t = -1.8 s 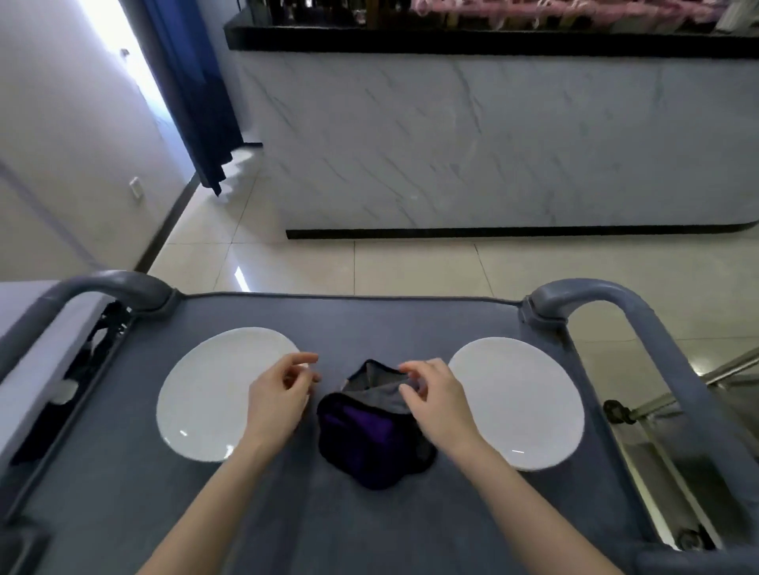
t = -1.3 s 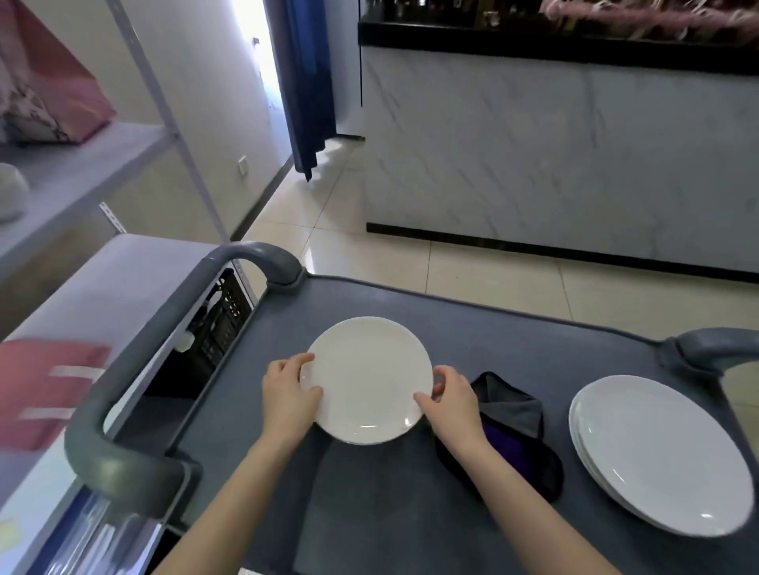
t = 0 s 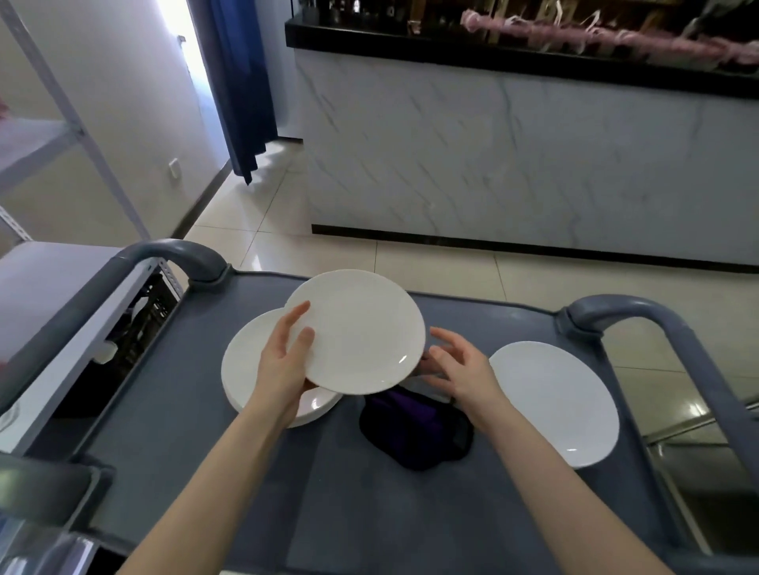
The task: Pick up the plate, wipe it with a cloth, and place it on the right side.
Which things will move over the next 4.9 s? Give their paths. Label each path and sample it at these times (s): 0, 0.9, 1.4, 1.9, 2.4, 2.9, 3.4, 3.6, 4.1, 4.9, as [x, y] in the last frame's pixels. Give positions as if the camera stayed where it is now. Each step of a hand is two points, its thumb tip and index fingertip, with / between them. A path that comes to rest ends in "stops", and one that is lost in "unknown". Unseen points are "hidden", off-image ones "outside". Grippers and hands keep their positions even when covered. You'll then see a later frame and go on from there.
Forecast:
white plate: [355, 331] [356, 337] [409, 318] [419, 324] [415, 332] [392, 325] [399, 340] [393, 347] [396, 346] [403, 346]
purple and gray cloth: [415, 427] [447, 397] [448, 390] [465, 367] [433, 359] [420, 355] [430, 340] [425, 367] [448, 356] [416, 391]
left hand: [308, 326]/[310, 299] [294, 324]/[293, 294] [349, 294]/[354, 270] [373, 300]/[378, 267] [360, 298]/[371, 276] [339, 293]/[349, 264] [352, 297]/[364, 270] [340, 305]/[352, 278] [332, 305]/[342, 280] [329, 312]/[350, 289]
right hand: [430, 351]/[427, 333] [495, 317]/[491, 333] [411, 384]/[392, 347] [438, 325]/[450, 289] [386, 392]/[373, 349] [365, 403]/[350, 360] [364, 336]/[361, 296] [355, 406]/[340, 361] [394, 313]/[395, 277] [343, 402]/[324, 362]

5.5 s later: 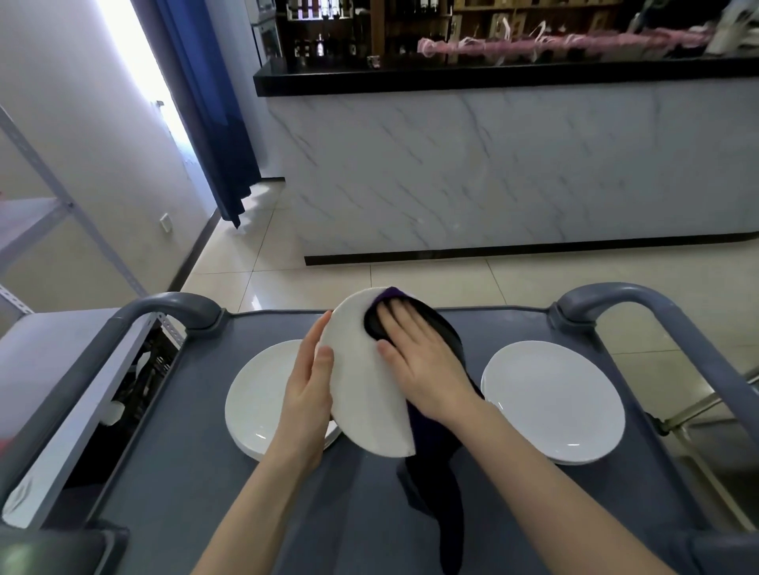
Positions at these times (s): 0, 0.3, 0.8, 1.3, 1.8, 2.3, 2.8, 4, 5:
white plate: [385, 372] [376, 363] [355, 367] [358, 399] [352, 382] [366, 390] [388, 411] [376, 408] [392, 385]
purple and gray cloth: [434, 409] [417, 386] [426, 414] [415, 402] [428, 408] [443, 425] [440, 370] [457, 419] [460, 399]
left hand: [326, 340]/[333, 310] [310, 336]/[320, 307] [279, 341]/[296, 320] [283, 369]/[302, 354] [270, 365]/[288, 348] [290, 360]/[302, 342] [335, 343]/[361, 330] [307, 356]/[332, 345] [352, 377]/[342, 331]
right hand: [381, 341]/[380, 303] [346, 393]/[335, 352] [402, 392]/[395, 353] [393, 482]/[368, 444] [406, 378]/[403, 335] [415, 391]/[420, 377] [402, 348]/[416, 349] [438, 393]/[432, 370] [441, 353]/[439, 335]

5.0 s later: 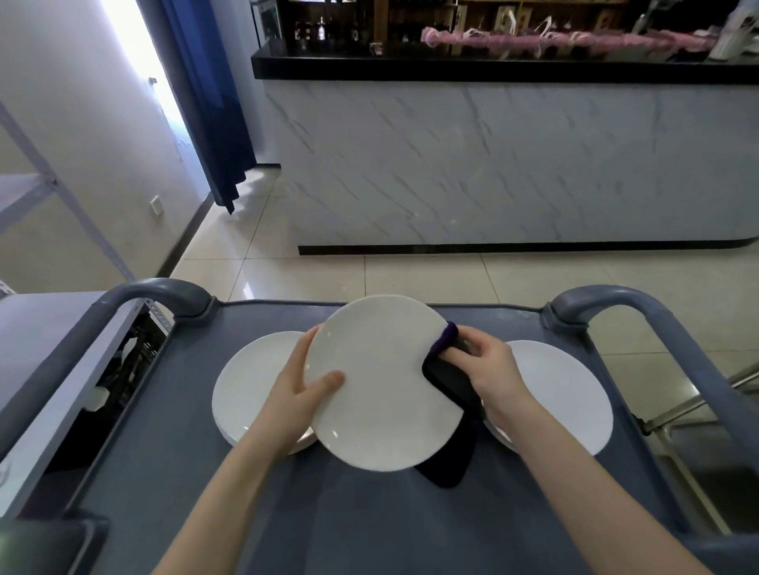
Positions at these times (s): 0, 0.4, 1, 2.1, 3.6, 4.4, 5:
white plate: [384, 382] [377, 404] [387, 428] [388, 428] [389, 437] [377, 444] [373, 384]
purple and gray cloth: [452, 397] [441, 395] [436, 382] [425, 368] [426, 380] [435, 401] [445, 409]
left hand: [344, 373]/[335, 325] [335, 369]/[336, 328] [365, 378]/[378, 335] [349, 366]/[357, 344] [355, 391]/[370, 349] [344, 390]/[353, 349] [320, 362]/[309, 329]
right hand: [435, 351]/[433, 333] [415, 353]/[412, 333] [411, 365]/[402, 348] [400, 351]/[393, 336] [399, 363]/[390, 350] [400, 378]/[392, 362] [425, 359]/[421, 345]

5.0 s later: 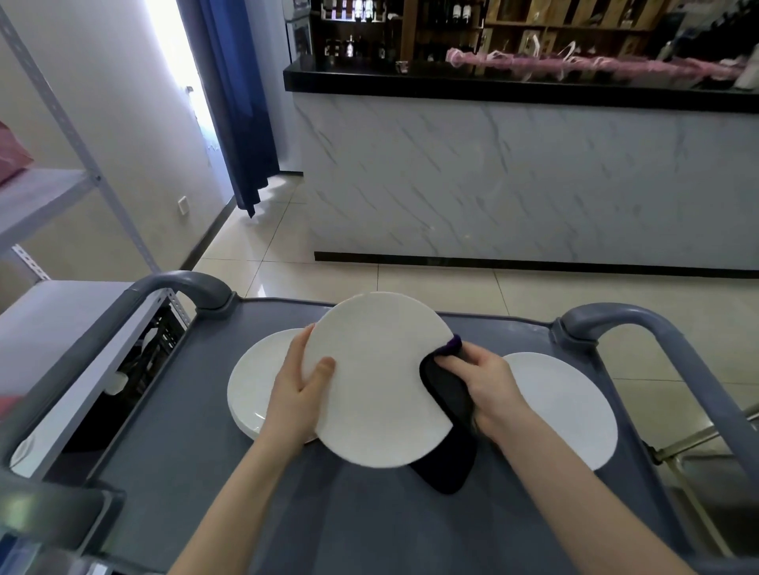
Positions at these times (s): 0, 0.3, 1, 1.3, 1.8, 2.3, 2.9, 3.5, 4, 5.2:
white plate: [382, 379] [381, 428] [374, 423] [387, 401] [389, 401] [370, 379] [381, 405] [370, 368] [352, 363] [340, 381]
purple and gray cloth: [449, 409] [427, 379] [440, 400] [446, 383] [450, 379] [447, 405] [437, 388] [413, 397] [406, 376] [396, 424]
left hand: [333, 355]/[325, 322] [359, 367]/[378, 337] [347, 360]/[359, 333] [349, 359]/[349, 322] [358, 344]/[367, 323] [315, 339]/[322, 318] [376, 348]/[392, 337] [352, 315]/[350, 330] [306, 332]/[315, 320] [311, 344]/[307, 310]
right hand: [433, 360]/[430, 346] [393, 359]/[387, 348] [410, 371]/[401, 354] [418, 347]/[410, 335] [421, 346]/[414, 330] [423, 365]/[416, 353] [409, 358]/[398, 350] [398, 404]/[388, 360] [376, 415]/[372, 362] [367, 337]/[364, 304]

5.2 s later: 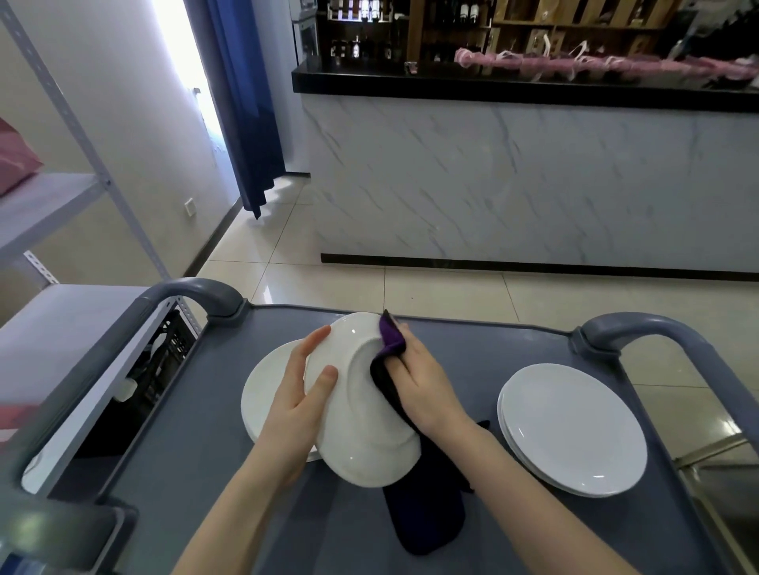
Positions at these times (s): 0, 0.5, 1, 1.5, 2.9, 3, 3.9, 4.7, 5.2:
white plate: [363, 400] [352, 399] [339, 362] [335, 380] [582, 418] [582, 419] [572, 424] stops
purple and gray cloth: [421, 445] [422, 444] [389, 400] [418, 466] [420, 450] stops
left hand: [333, 361]/[329, 326] [299, 358]/[297, 328] [296, 339]/[288, 317] [283, 347]/[279, 329] [507, 402]/[518, 386] [512, 405]/[525, 389] [468, 394]/[478, 383] [248, 417]/[250, 388] [227, 421]/[234, 385]
right hand: [389, 352]/[384, 317] [398, 366]/[390, 336] [337, 461]/[328, 405] [408, 417]/[428, 360] [659, 446]/[649, 417] [659, 448]/[642, 421] [602, 416]/[601, 391] [354, 408]/[361, 379] [349, 414]/[352, 386]

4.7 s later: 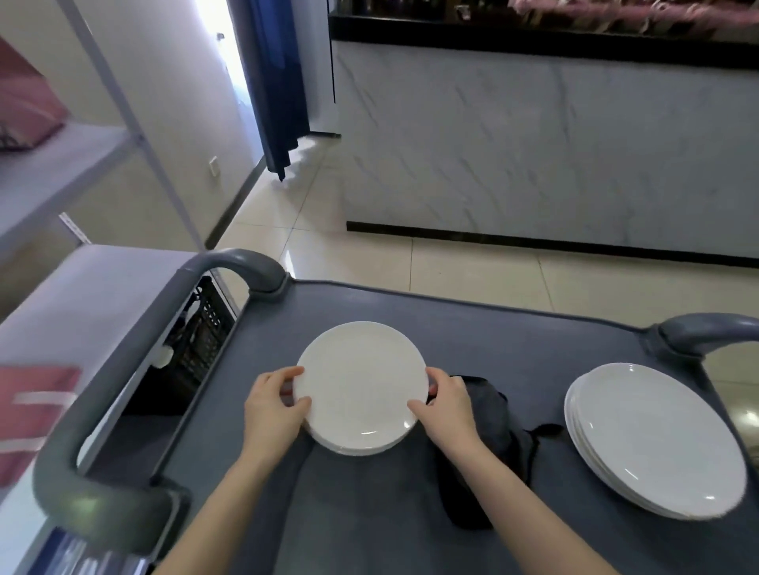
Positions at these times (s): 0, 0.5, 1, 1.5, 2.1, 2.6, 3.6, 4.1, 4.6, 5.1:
white plate: [362, 385] [348, 387] [420, 366] [417, 347] [389, 356] [451, 352] [476, 381] [496, 388] [487, 390] [477, 408]
purple and gray cloth: [486, 451] [486, 451] [486, 451] [486, 451] [489, 457] [588, 384] [541, 398] [523, 434] [521, 428] [536, 435]
left hand: [302, 405]/[303, 375] [281, 409]/[287, 372] [357, 376]/[354, 357] [361, 339]/[374, 323] [333, 346]/[345, 330] [394, 326]/[409, 314] [406, 346]/[426, 330] [428, 349]/[445, 328] [434, 349]/[440, 322] [410, 350]/[430, 327]
right hand: [414, 403]/[419, 371] [410, 410]/[411, 379] [487, 398]/[490, 366] [489, 379]/[489, 364] [461, 401]/[473, 398] [619, 321]/[608, 319] [505, 352]/[502, 305] [447, 398]/[437, 344] [434, 415]/[419, 360] [513, 406]/[510, 356]

